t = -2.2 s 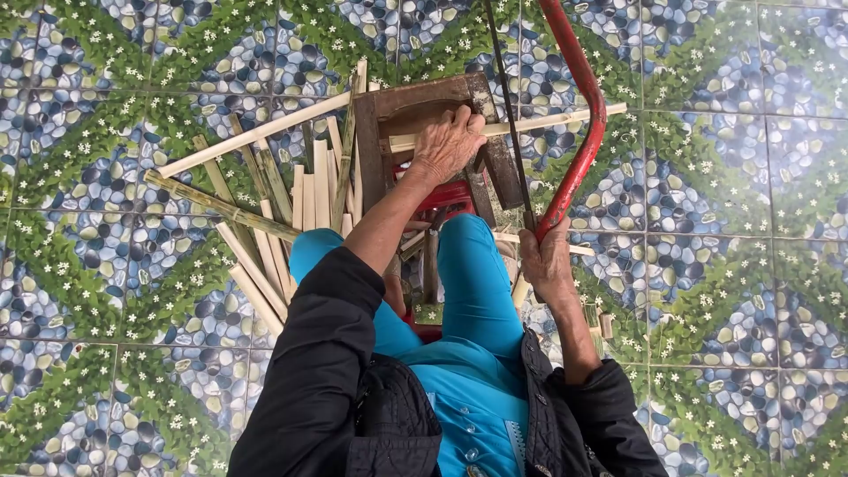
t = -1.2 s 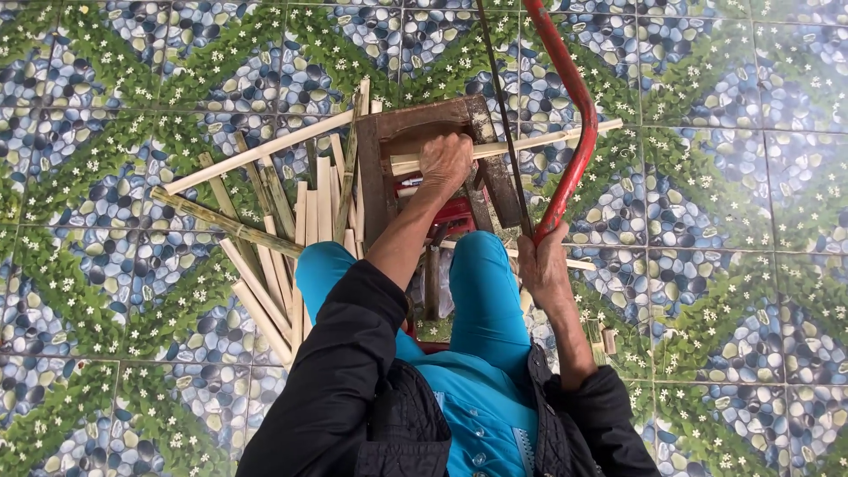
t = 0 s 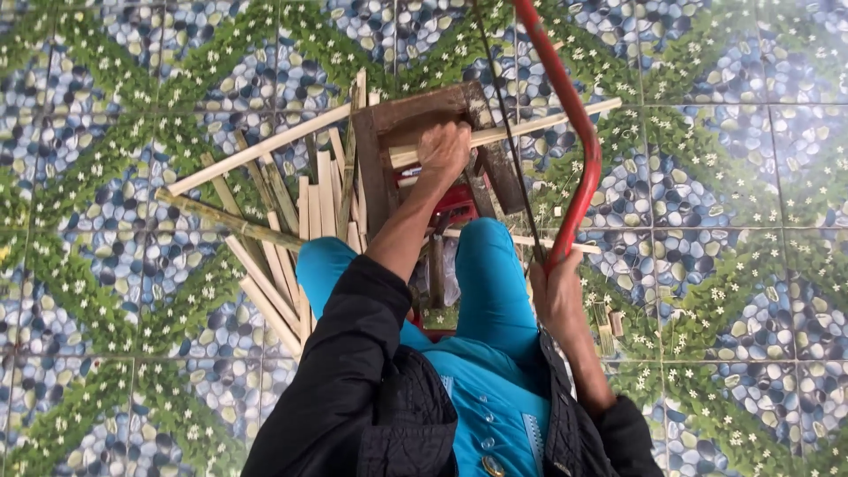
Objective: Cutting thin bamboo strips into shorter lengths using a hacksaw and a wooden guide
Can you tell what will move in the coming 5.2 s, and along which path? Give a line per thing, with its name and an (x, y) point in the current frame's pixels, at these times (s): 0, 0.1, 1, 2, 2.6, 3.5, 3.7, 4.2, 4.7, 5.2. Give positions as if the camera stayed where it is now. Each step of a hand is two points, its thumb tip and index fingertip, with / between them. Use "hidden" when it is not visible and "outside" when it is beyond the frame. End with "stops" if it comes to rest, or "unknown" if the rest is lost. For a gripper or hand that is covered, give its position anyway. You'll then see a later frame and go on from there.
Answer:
red hacksaw: (572, 103) (572, 87) (584, 106) (577, 99) (582, 73) (580, 132) (578, 76) (580, 79) (596, 118) (597, 142)
bundle of thin pale bamboo strips: (505, 131) (507, 133) (512, 151) (509, 140) (511, 134) stops
left hand: (464, 142)/(462, 143) (465, 141)/(465, 139) (463, 152)/(465, 162) (464, 152)/(463, 157) (462, 147)/(463, 152) stops
right hand: (528, 262)/(549, 258) (529, 217)/(543, 210) (529, 229)/(542, 225) (517, 240)/(542, 233) (525, 205)/(542, 196) (523, 299)/(568, 285) (515, 210)/(542, 194) (520, 215)/(544, 204) (535, 271)/(563, 254) (540, 318)/(568, 301)

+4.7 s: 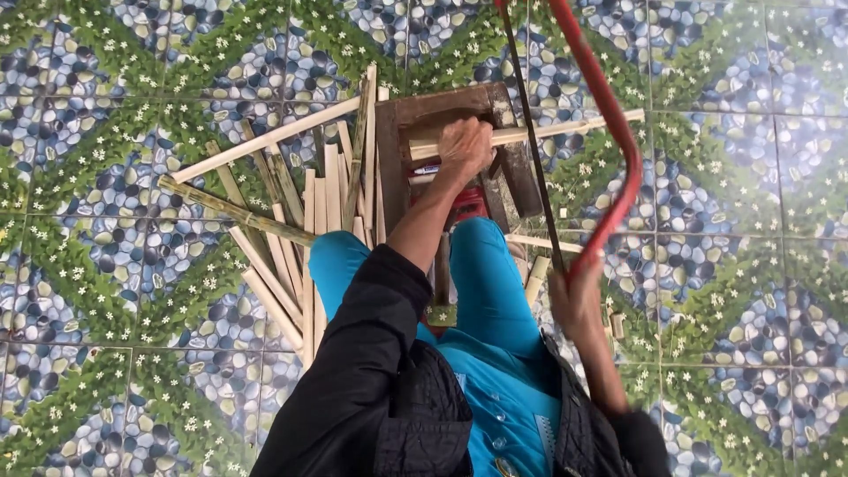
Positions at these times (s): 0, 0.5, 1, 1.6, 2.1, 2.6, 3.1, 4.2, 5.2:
red hacksaw: (616, 122) (618, 146) (616, 139) (611, 118) (603, 70) (610, 110) (605, 128) (603, 130) (594, 86)
right hand: (549, 271)/(576, 256) (555, 318)/(582, 302) (556, 296)/(575, 286) (547, 265)/(570, 257) (533, 193)/(556, 183) (547, 254)/(567, 241) (565, 318)/(589, 315) (548, 260)/(572, 245) (535, 207)/(561, 197)

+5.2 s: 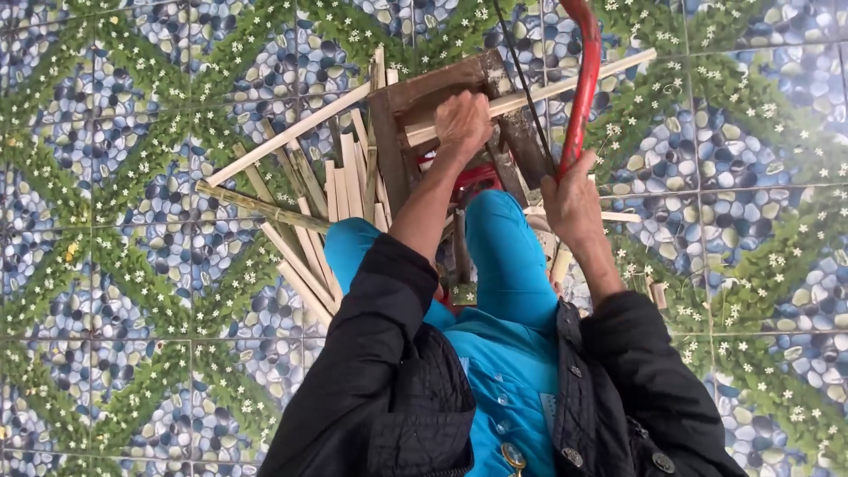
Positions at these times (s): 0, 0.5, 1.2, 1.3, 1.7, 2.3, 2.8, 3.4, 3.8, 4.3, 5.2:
red hacksaw: (590, 37) (595, 36) (589, 22) (591, 29) (588, 26) (606, 39) (623, 95) (630, 103) (605, 115) (584, 34) (609, 81)
right hand: (539, 177)/(567, 164) (536, 176)/(568, 159) (537, 166)/(565, 150) (535, 170)/(568, 154) (540, 173)/(578, 150) (544, 197)/(569, 185) (568, 265)/(581, 257) (564, 273)/(585, 257) (569, 291)/(597, 281) (543, 193)/(569, 176) (562, 269)/(595, 255)

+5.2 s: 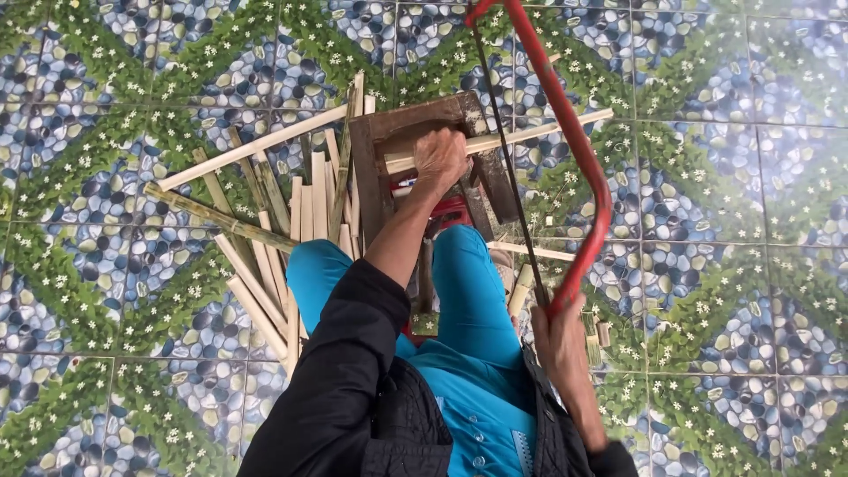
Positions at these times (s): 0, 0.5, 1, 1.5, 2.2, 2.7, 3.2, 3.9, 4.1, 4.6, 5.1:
red hacksaw: (579, 143) (559, 81) (572, 125) (565, 138) (578, 154) (564, 82) (573, 80) (567, 106) (568, 83) (565, 95) (577, 150)
right hand: (525, 310)/(554, 298) (509, 216)/(532, 203) (535, 279)/(551, 268) (532, 312)/(557, 297) (542, 332)/(570, 315) (518, 239)/(537, 226) (528, 221)/(543, 210) (530, 255)/(549, 247) (524, 235)/(545, 225) (540, 244)/(555, 226) (558, 330)/(577, 326)

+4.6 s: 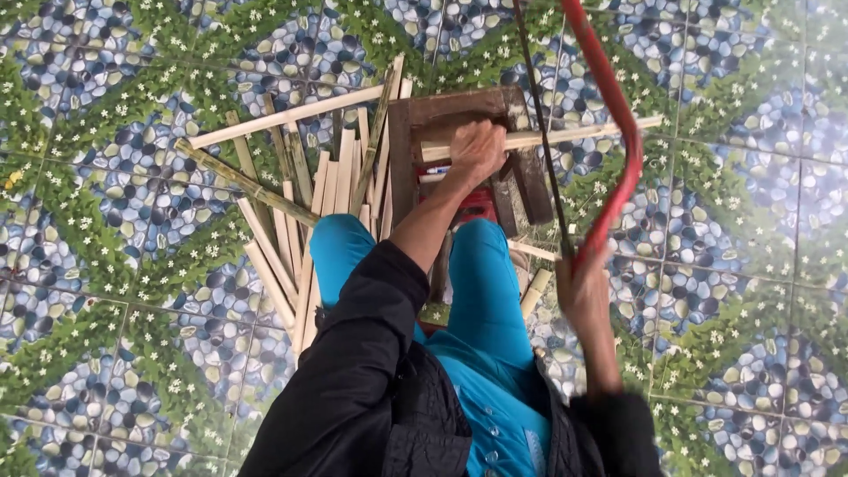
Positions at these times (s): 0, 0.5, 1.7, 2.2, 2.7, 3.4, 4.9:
red hacksaw: (620, 111) (621, 169) (620, 107) (612, 137) (615, 118) (604, 102) (616, 166)
bundle of thin pale bamboo strips: (541, 138) (540, 140) (537, 140) (538, 152) (538, 148) (536, 155) (539, 147)
left hand: (498, 151)/(497, 147) (491, 145)/(490, 154) (497, 159)/(491, 150) (498, 159)/(490, 157) (496, 155)/(490, 156) (493, 162)/(487, 162) (492, 154)/(491, 152)
right hand: (567, 258)/(586, 243) (572, 347)/(593, 347) (541, 264)/(563, 255) (541, 288)/(558, 282) (539, 268)/(557, 261) (524, 251)/(558, 243) (540, 340)/(586, 332)

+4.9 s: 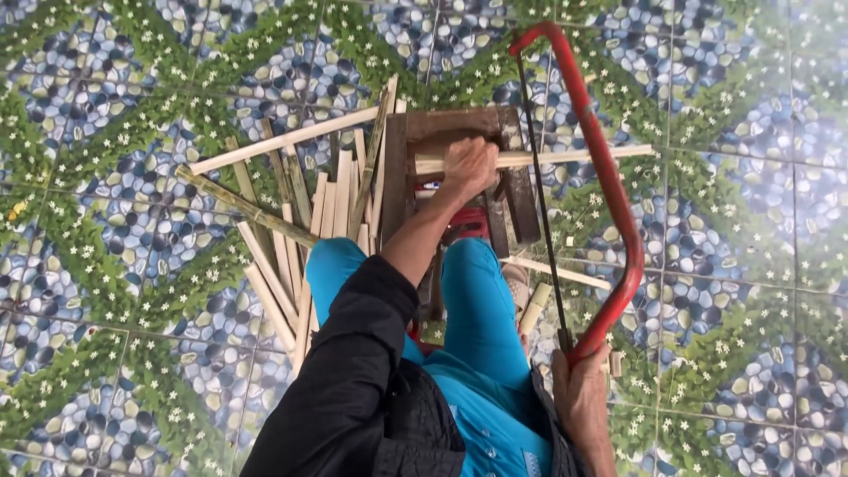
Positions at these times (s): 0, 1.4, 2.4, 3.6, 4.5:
red hacksaw: (608, 175) (596, 106) (593, 106) (606, 109) (599, 96)
right hand: (546, 353)/(591, 342) (531, 247)/(556, 238) (532, 246)/(560, 234) (531, 246)/(556, 234) (524, 250)/(555, 239)

